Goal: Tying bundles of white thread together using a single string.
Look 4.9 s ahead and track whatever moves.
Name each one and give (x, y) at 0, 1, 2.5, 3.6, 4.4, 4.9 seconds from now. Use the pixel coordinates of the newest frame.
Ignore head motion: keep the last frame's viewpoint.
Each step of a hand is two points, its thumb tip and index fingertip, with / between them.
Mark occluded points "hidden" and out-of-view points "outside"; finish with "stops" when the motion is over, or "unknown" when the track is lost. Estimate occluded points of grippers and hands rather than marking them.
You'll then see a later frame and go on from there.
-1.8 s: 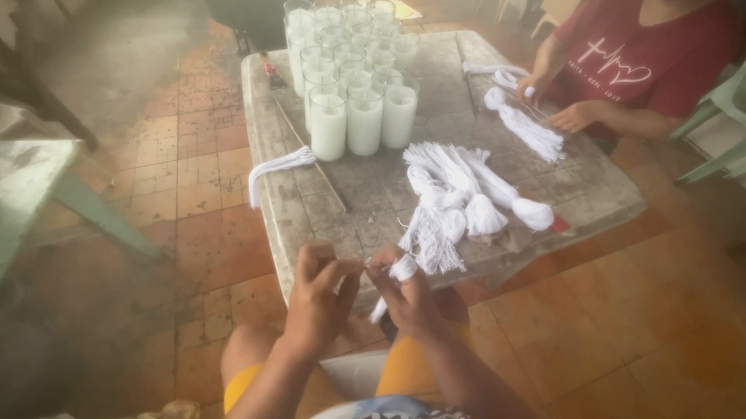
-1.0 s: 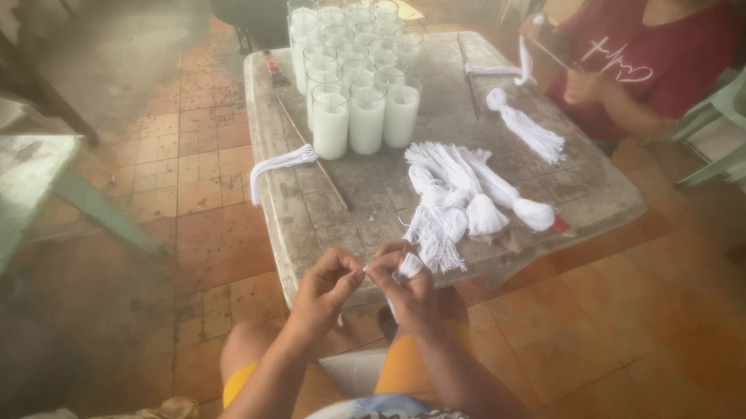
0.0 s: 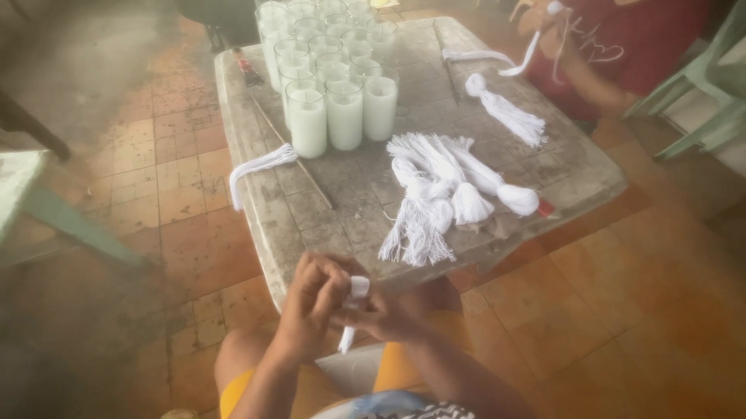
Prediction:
thin bundle of tied white threads: (356, 303) (426, 185) (368, 253) stops
frayed white thread skein: (421, 216) (415, 215) (376, 241) (376, 242) (402, 215) (402, 215)
left hand: (336, 281)/(339, 291) (341, 271)/(339, 271) (316, 267)/(317, 260) (288, 262)/(291, 266) (309, 238)/(309, 244) (325, 251)/(324, 254)
right hand: (328, 317)/(316, 263) (400, 189)/(418, 163) (349, 262)/(344, 247) (350, 263)/(347, 247) (311, 261)/(308, 258) (324, 257)/(321, 259)

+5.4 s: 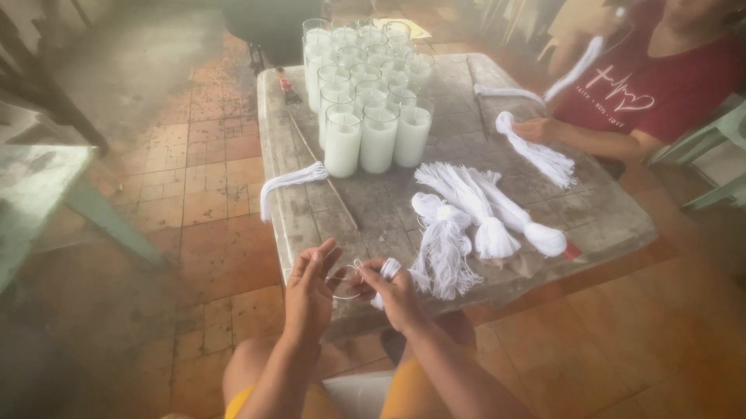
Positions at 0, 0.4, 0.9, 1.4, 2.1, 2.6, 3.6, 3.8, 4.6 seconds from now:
thin bundle of tied white threads: (389, 276) (391, 271) (389, 295) (393, 293) (392, 292) (394, 291) (410, 288) (413, 287) (401, 301)
single white string: (344, 280) (355, 267) (358, 272) (351, 254) (360, 255) (362, 259) (359, 250) (359, 255) (313, 294)
left hand: (319, 254)/(323, 256) (362, 274)/(364, 274) (350, 266)/(353, 264) (287, 258)/(289, 243) (324, 273)/(319, 274) (297, 291)/(295, 294) (298, 247)/(299, 244) (294, 262)/(290, 267) (374, 300)/(380, 286)
right hand: (357, 269)/(355, 272) (366, 268)/(364, 272) (381, 272)/(379, 277) (422, 250)/(415, 249) (434, 251)/(430, 251) (441, 252)/(437, 251) (444, 246)/(445, 246) (455, 244)/(448, 243) (369, 297)/(367, 297)

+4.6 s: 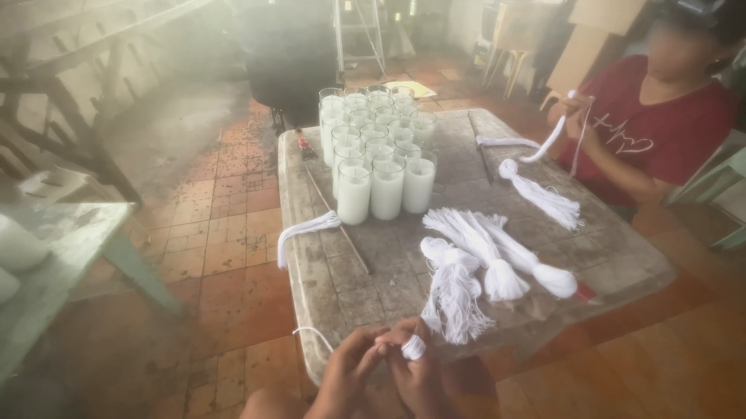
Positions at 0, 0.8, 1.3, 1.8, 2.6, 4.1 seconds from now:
thin bundle of tied white threads: (413, 348) (383, 389) (401, 355) (406, 364) (395, 381) (413, 309)
frayed white thread skein: (452, 285) (452, 285) (452, 285) (452, 285) (452, 285) (412, 309)
single white string: (326, 341) (318, 351) (382, 334) (381, 336) hidden hidden
left hand: (386, 347)/(392, 333) (389, 364)/(378, 351) (376, 339)/(373, 339) (379, 340)/(376, 344) (389, 350)/(393, 356) (348, 307)/(350, 301)
right hand: (381, 344)/(379, 344) (375, 347)/(365, 353) (391, 337)/(387, 346) (389, 342)/(389, 339) (365, 409)/(371, 369) (386, 318)/(384, 298)

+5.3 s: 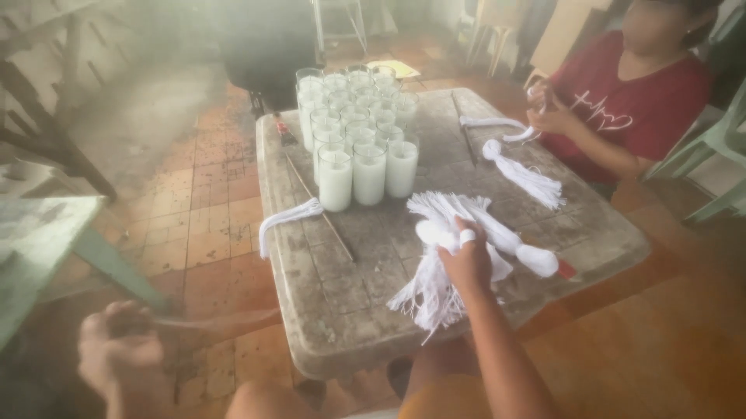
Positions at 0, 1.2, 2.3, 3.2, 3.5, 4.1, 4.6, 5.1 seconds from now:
thin bundle of tied white threads: (463, 241) (428, 322) (415, 300) (422, 296) (421, 297) (420, 296) (419, 296) (423, 303)
single white string: (216, 320) (357, 280) (380, 261) (373, 268) (375, 268) (370, 265) (372, 266) (357, 274)
left hand: (113, 314)/(117, 312) (278, 288)/(277, 279) (355, 275)/(358, 271) (317, 278)/(319, 279) (323, 283)/(321, 282) (314, 282)/(312, 280) (312, 286)/(310, 285) (274, 307)/(272, 315)
right hand: (439, 249)/(452, 222) (428, 266)/(426, 268) (401, 236)/(402, 239) (421, 236)/(420, 237) (421, 234)/(420, 235) (423, 231)/(422, 232) (424, 235)/(423, 238) (432, 245)/(432, 246)

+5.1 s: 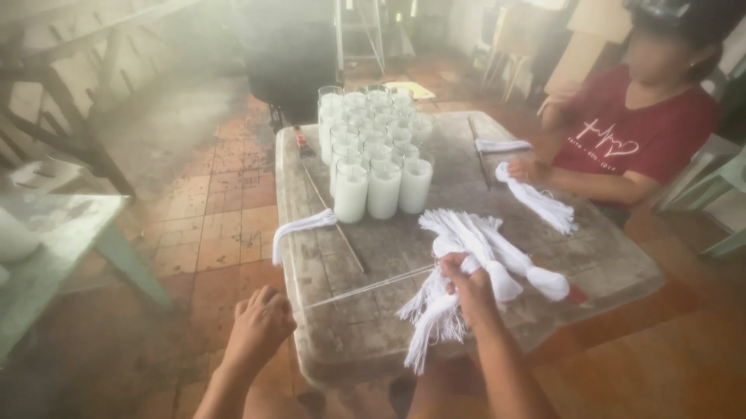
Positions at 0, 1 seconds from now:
thin bundle of tied white threads: (431, 320) (402, 346)
single white string: (367, 287) (346, 347)
left hand: (284, 314)/(282, 322) (365, 347)/(364, 352)
right hand: (443, 263)/(442, 263) (371, 345)/(372, 348)

